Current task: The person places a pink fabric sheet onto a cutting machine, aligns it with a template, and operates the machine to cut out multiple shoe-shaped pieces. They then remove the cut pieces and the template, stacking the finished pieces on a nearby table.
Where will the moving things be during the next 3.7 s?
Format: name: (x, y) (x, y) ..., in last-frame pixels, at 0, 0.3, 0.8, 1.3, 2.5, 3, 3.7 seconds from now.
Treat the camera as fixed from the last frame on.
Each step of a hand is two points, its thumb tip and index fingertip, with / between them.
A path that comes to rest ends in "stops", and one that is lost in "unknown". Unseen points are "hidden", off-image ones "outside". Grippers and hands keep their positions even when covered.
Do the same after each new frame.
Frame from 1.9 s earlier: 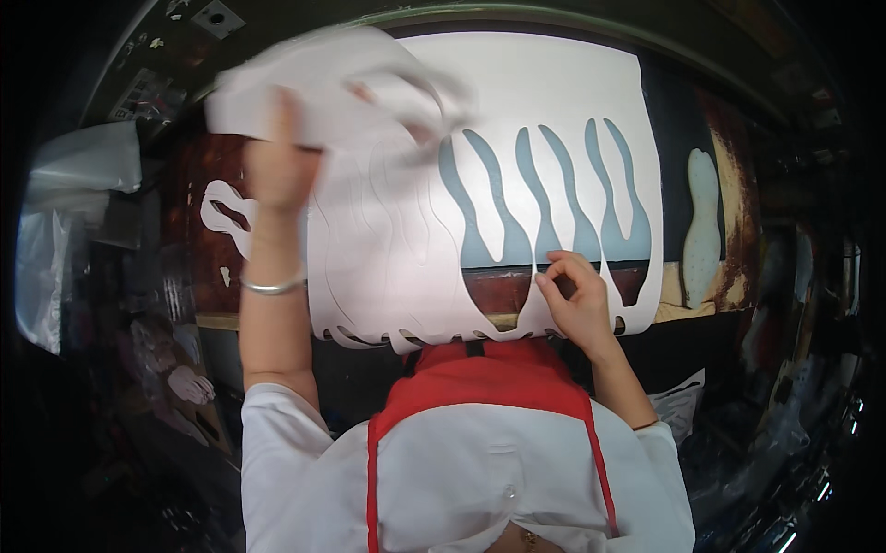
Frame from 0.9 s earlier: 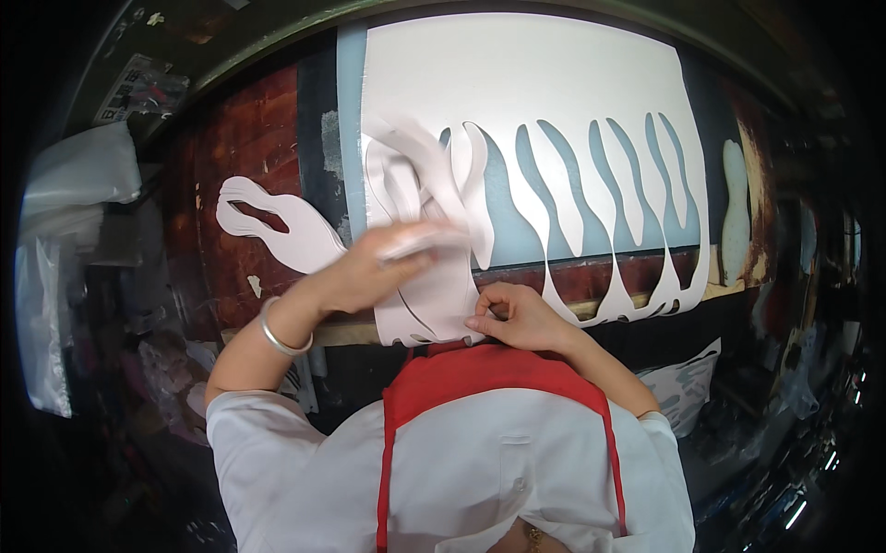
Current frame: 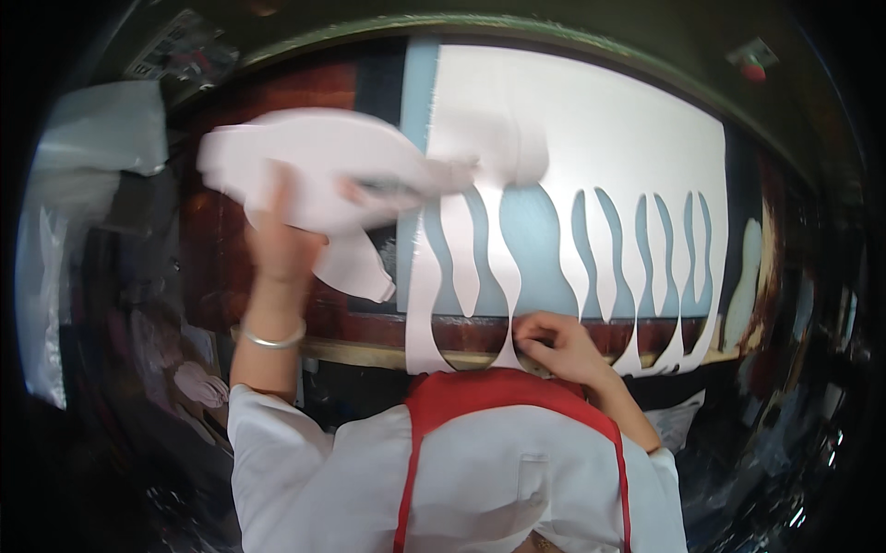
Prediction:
bunch of pink cut shoe pieces: (325, 169) (190, 199) (284, 250) (294, 326) stops
pink fabric sheet: (574, 187) (556, 182) (569, 173) (578, 201) (573, 251) (589, 265) (583, 336)
pale shoe-shaped cutting die: (745, 286) (745, 286) (745, 286) hidden (707, 296) (506, 227) (517, 289)
sliding wooden cutting table: (228, 256) (228, 256) (228, 256) (228, 256) (228, 256) (228, 256) (267, 389)
left hand: (290, 180)/(318, 166) (243, 232)/(219, 191) (374, 313)/(354, 272) (438, 275)/(429, 274) (419, 278)/(398, 257) (433, 307)/(416, 282) (401, 363)/(390, 339)
right hand: (526, 347)/(523, 345) (594, 320)/(592, 314) (643, 304)/(642, 298) (645, 288)/(656, 280) (681, 373)/(716, 331) (521, 314)/(548, 257) (684, 275)/(727, 257)

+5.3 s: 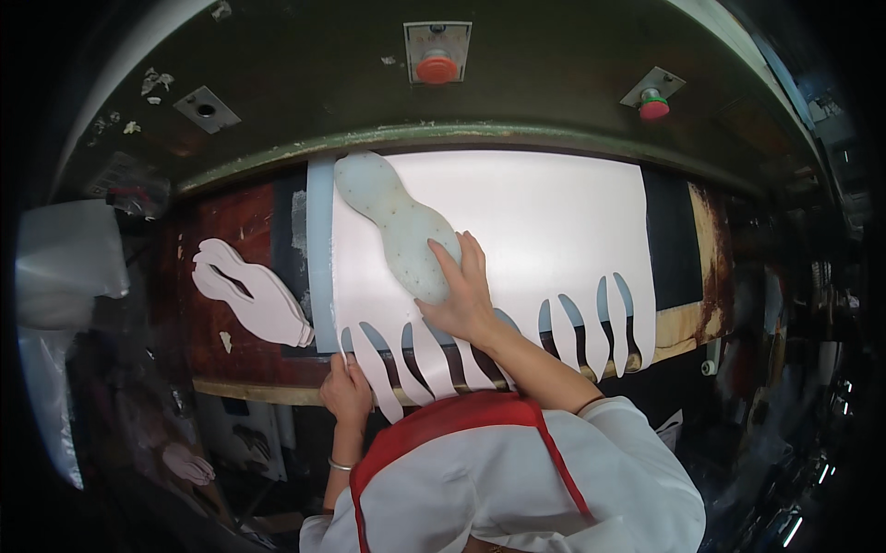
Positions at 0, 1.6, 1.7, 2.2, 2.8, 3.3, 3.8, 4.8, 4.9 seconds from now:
pink fabric sheet: (498, 263) (425, 22) (427, 22) (423, 34) (487, 11) (484, 42) (496, 25) (482, 71) (483, 81)
pale shoe-shaped cutting die: (399, 227) hidden hidden (476, 9) (481, 3) (638, 66) (535, 43) (519, 63) (527, 76)
sliding wooden cutting table: (242, 339) (254, 68) (256, 66) (239, 92) (271, 29) (271, 29) (271, 29) (242, 153) (245, 155)
left hand: (351, 357)/(345, 359) (366, 30)/(365, 42) (366, 29)/(365, 41) (366, 67)/(365, 75) (393, 26)/(385, 6) (603, 67)/(606, 48) (505, 69)/(518, 66) (333, 134)/(326, 128) (332, 141)/(327, 137)
right hand: (422, 299)/(436, 240) (516, 3)/outside (496, 11)/outside (466, 40)/(481, 14) (509, 20)/(523, 11) (621, 87)/(646, 95) (552, 60)/(582, 51) (574, 77)/(596, 63) (592, 85)/(604, 73)

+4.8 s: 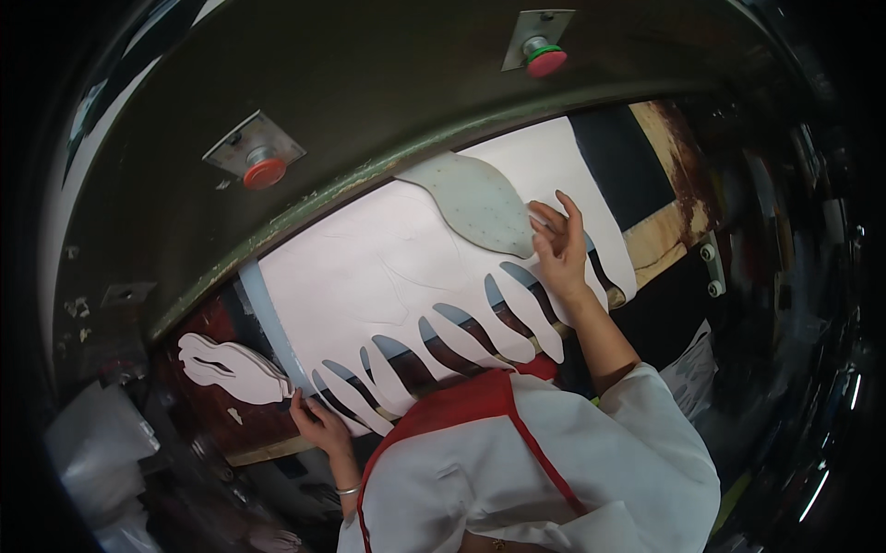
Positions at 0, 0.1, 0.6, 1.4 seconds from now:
pink fabric sheet: (429, 270) (437, 278) (456, 338) (481, 391)
sliding wooden cutting table: (235, 422) (239, 417) (240, 438) (278, 508)
left hand: (310, 399)/(300, 391) (313, 401)/(308, 394) (316, 418)/(322, 421) (333, 473)/(341, 477)
right hand: (535, 234)/(553, 197) (561, 237)/(568, 207) (584, 243)/(699, 230) (639, 323)/(642, 313)

